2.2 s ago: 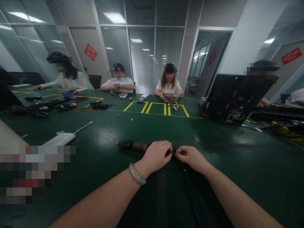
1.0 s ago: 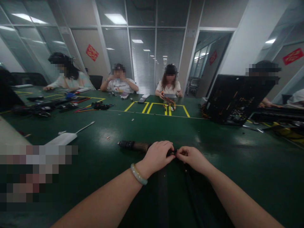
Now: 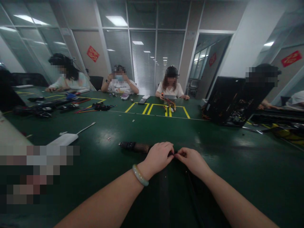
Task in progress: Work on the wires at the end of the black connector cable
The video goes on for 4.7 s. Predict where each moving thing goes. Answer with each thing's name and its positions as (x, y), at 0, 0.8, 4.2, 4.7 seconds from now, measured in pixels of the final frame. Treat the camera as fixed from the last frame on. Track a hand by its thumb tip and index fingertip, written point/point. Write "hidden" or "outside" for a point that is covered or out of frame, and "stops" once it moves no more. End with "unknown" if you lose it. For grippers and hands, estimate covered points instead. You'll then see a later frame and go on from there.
black cylindrical connector with cable: (148, 149) (148, 149) (206, 156) (149, 146)
left hand: (173, 156)/(173, 153) (171, 156)/(174, 154) (183, 172)/(187, 147) (176, 150)/(175, 142)
right hand: (176, 155)/(177, 158) (175, 155)/(176, 157) (220, 167)/(215, 159) (171, 156)/(166, 146)

